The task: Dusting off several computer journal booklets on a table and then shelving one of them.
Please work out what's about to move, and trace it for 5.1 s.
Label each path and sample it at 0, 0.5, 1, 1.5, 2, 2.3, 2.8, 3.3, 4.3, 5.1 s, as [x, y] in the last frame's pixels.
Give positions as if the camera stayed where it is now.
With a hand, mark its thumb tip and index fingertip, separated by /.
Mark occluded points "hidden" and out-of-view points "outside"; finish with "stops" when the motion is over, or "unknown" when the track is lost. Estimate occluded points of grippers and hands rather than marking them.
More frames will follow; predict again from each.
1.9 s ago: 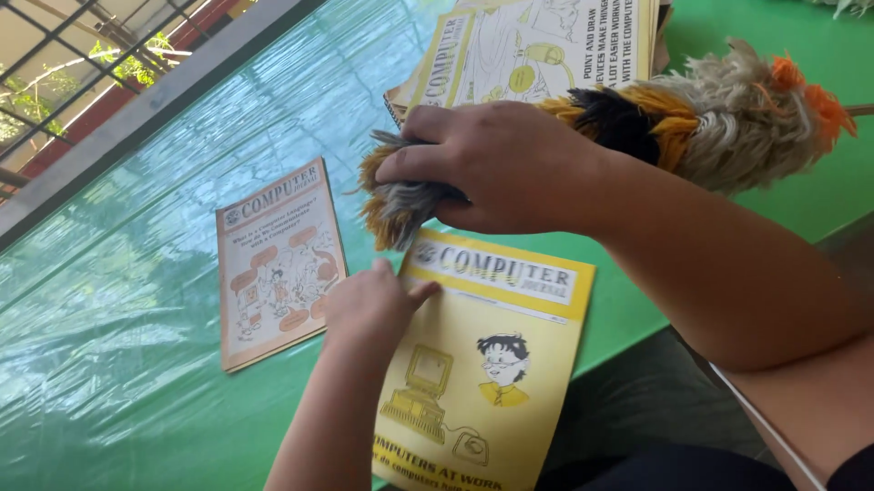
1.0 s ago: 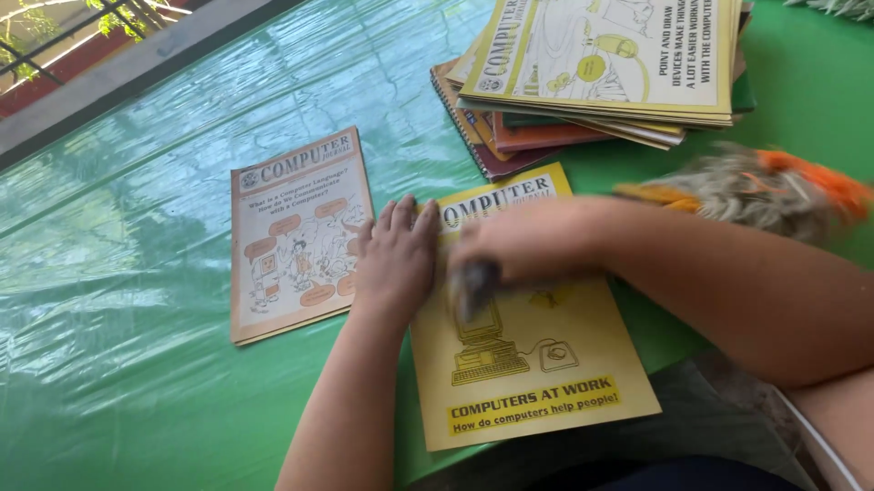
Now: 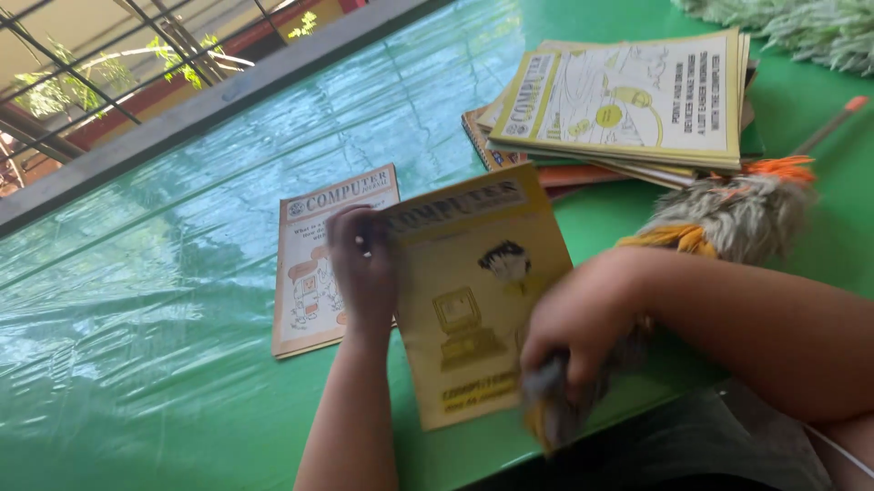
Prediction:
gray, yellow, black and orange yarn duster: [669, 245] [696, 222] [696, 222] [696, 222] [696, 222] [696, 222] [696, 222] [696, 222] [696, 222] [764, 180]
yellow 'Computers at Work' booklet: [481, 293] [452, 198] [520, 75] [494, 93] [478, 106] [432, 193] [409, 250] [401, 246] [371, 235] [375, 229]
orange Computer Journal booklet: [314, 262] [314, 262] [314, 262] [341, 246] [370, 257] [387, 319] [387, 319] hidden hidden hidden
yellow 'Point and Draw Devices' booklet: [621, 98] [621, 98] [621, 98] [621, 98] [621, 98] [621, 98] [621, 98] [621, 98] [642, 78] [519, 346]
left hand: [373, 226]/[376, 218] [315, 224]/[306, 209] [400, 283]/[383, 242] [410, 302]/[398, 284] [459, 280]/[444, 294] [337, 239]/[344, 245] [335, 272]/[335, 275] [339, 279]/[319, 273] [450, 290]/[451, 264] [515, 298]/[521, 257]
right hand: [570, 392]/[537, 373] [560, 172]/[606, 133] [612, 47]/[597, 36] [585, 72]/[569, 62] [563, 93]/[547, 81] [492, 189]/[490, 175] [481, 257]/[466, 187] [479, 265]/[466, 199] [582, 138]/[585, 126] [615, 285]/[588, 241]

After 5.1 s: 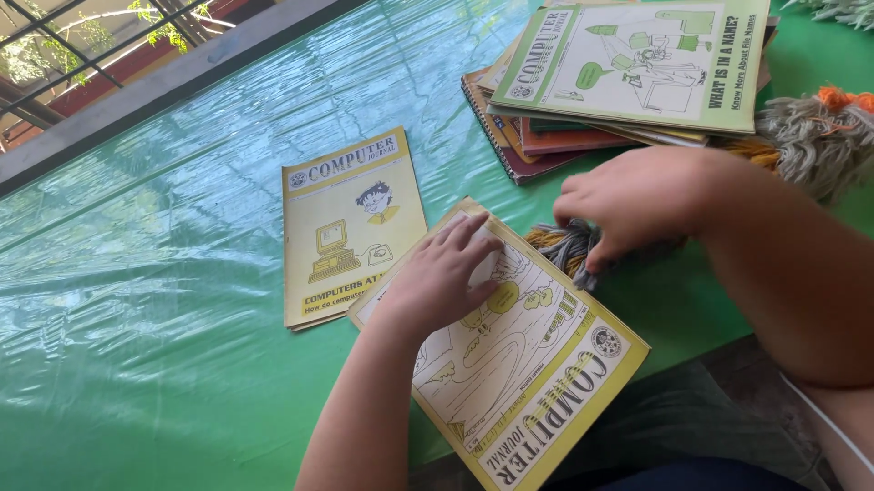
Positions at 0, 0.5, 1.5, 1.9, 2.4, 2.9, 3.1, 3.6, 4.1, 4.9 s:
gray, yellow, black and orange yarn duster: [737, 157] [638, 265] [629, 252] [642, 245] [765, 116] [708, 197] [604, 225] [691, 167] [735, 187] [735, 187]
yellow 'Point and Draw Devices' booklet: [494, 341] [512, 332] [512, 332] [512, 332] [453, 244] [541, 302] [531, 302] [531, 302] [322, 249] [378, 225]
left hand: [496, 288]/[501, 245] [527, 276]/[533, 230] [487, 241]/[477, 206] [486, 235]/[463, 221] [371, 203]/[349, 196] [613, 366]/[628, 314] [609, 367]/[614, 324] [606, 355]/[617, 305] [296, 394]/[234, 388] [429, 309]/[338, 298]
right hand: [595, 270]/[568, 225] [557, 395]/[501, 402] [554, 388]/[520, 400] [548, 370]/[502, 364] [565, 111]/[546, 47] [538, 293]/[486, 277] [490, 309]/[449, 305] [551, 236]/[507, 235] [497, 126]/[485, 98] [455, 230]/[462, 180]

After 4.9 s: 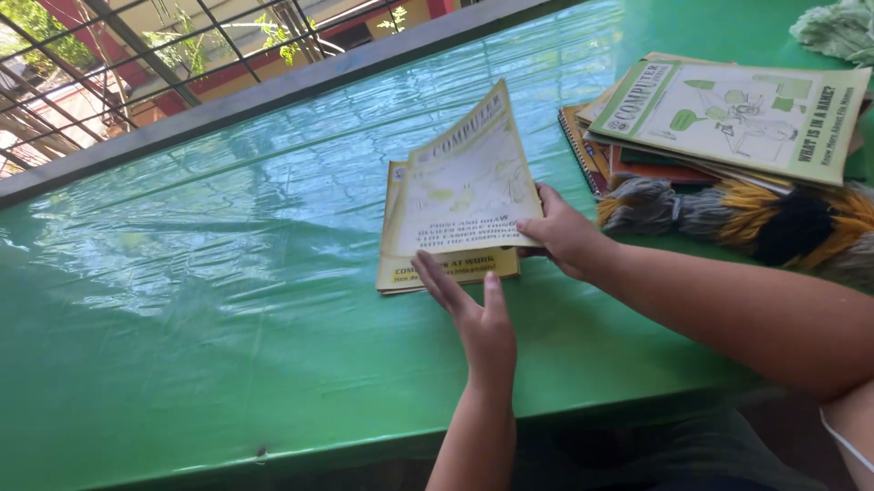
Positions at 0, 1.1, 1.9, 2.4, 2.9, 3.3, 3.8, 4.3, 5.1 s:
gray, yellow, black and orange yarn duster: [792, 228] [792, 228] [792, 228] [792, 228] [792, 228] [758, 215] [833, 174] [708, 262] [846, 228]
yellow 'Point and Draw Devices' booklet: [464, 191] [435, 214] [506, 179] stops
green 'What Is in a Name?' booklet: [731, 116] [731, 116] [679, 97] [675, 123] [600, 136] [554, 227] [647, 307] stops
left hand: [486, 276]/[414, 249] [553, 307]/[501, 255] [626, 274]/[607, 214] [660, 231]/[660, 217] [493, 164]/[502, 147] [518, 172]/[522, 152] [518, 235]/[552, 231] [717, 428]/[757, 375] [747, 430]/[779, 390]
right hand: [513, 224]/[526, 186] [465, 237]/[490, 203] [590, 176]/[574, 145] [631, 175]/[631, 165] [766, 59]/[771, 53] [664, 181]/[615, 137] [667, 162]/[641, 110] [597, 324]/[554, 319] [681, 263]/[634, 252]

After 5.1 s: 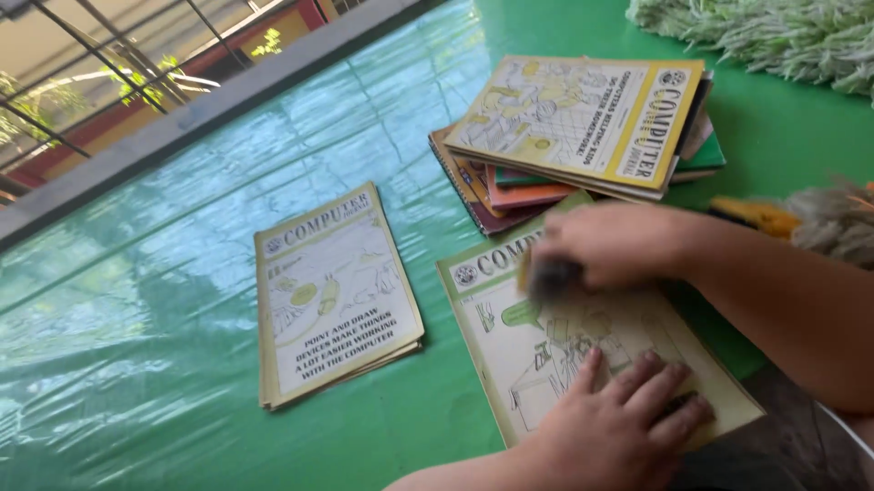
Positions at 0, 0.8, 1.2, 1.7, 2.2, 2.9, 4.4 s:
gray, yellow, black and orange yarn duster: [724, 218] [738, 185] [730, 164] [719, 203] [703, 207] [730, 177] [761, 160]
green 'What Is in a Name?' booklet: [587, 334] [572, 315] [597, 345] [587, 341] [587, 341] [540, 294] [571, 340]
left hand: [681, 453]/[701, 404] [623, 395]/[616, 386] [499, 282]/[492, 250] [451, 270]/[432, 258] [454, 275]/[424, 251] [394, 239]/[390, 224] [488, 248]/[479, 230]
right hand: [586, 282]/[540, 278] [564, 196]/[557, 164] [554, 158]/[553, 121] [589, 310]/[540, 290] [578, 312]/[549, 288] [578, 272]/[537, 243] [653, 274]/[623, 305]

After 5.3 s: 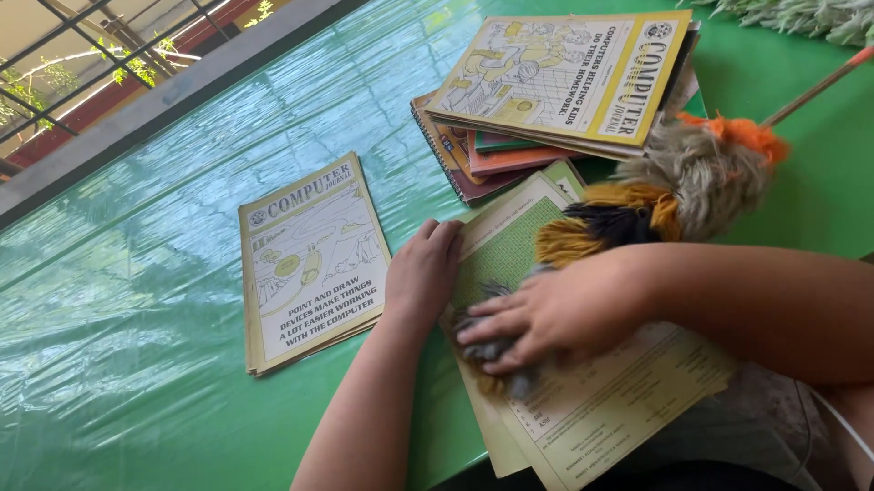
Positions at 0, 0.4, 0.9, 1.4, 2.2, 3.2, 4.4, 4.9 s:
gray, yellow, black and orange yarn duster: [615, 224] [624, 226] [694, 204] [666, 207] [630, 230] [673, 213] [644, 224] [667, 155]
green 'What Is in a Name?' booklet: [580, 341] [568, 325] stops
right hand: [532, 334]/[476, 350] [542, 335]/[514, 368] [585, 294]/[540, 314] [574, 368]/[547, 379] [530, 335]/[499, 352] [552, 295]/[514, 292] [611, 397]/[580, 429] [571, 267]/[526, 289]

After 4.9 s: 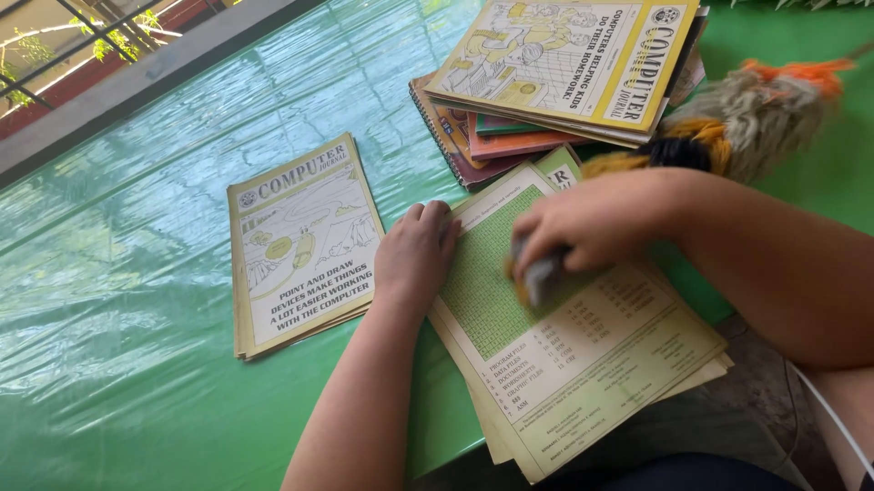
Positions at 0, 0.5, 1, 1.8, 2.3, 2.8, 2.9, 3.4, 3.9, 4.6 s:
gray, yellow, black and orange yarn duster: [676, 154] [683, 174] [633, 152] stops
green 'What Is in a Name?' booklet: [563, 318] [568, 324] [456, 253] [413, 204] [309, 161] [323, 217] [322, 218] [315, 229] stops
left hand: [457, 223]/[443, 218] [454, 215]/[455, 196] [299, 224]/[287, 175] [313, 229]/[250, 159] [407, 192]/[398, 159] [396, 237]/[385, 221] [392, 242]/[379, 225] [390, 262]/[366, 253] [390, 257]/[367, 250] [410, 260]/[400, 261]
right hand: [564, 263]/[517, 286] [551, 277]/[515, 273] [542, 280]/[486, 219] [492, 170]/[481, 153] [381, 152]/[387, 153] [388, 219]/[392, 158] [393, 220]/[388, 163] [393, 242]/[375, 203] [392, 236]/[377, 199] [402, 244]/[373, 207]

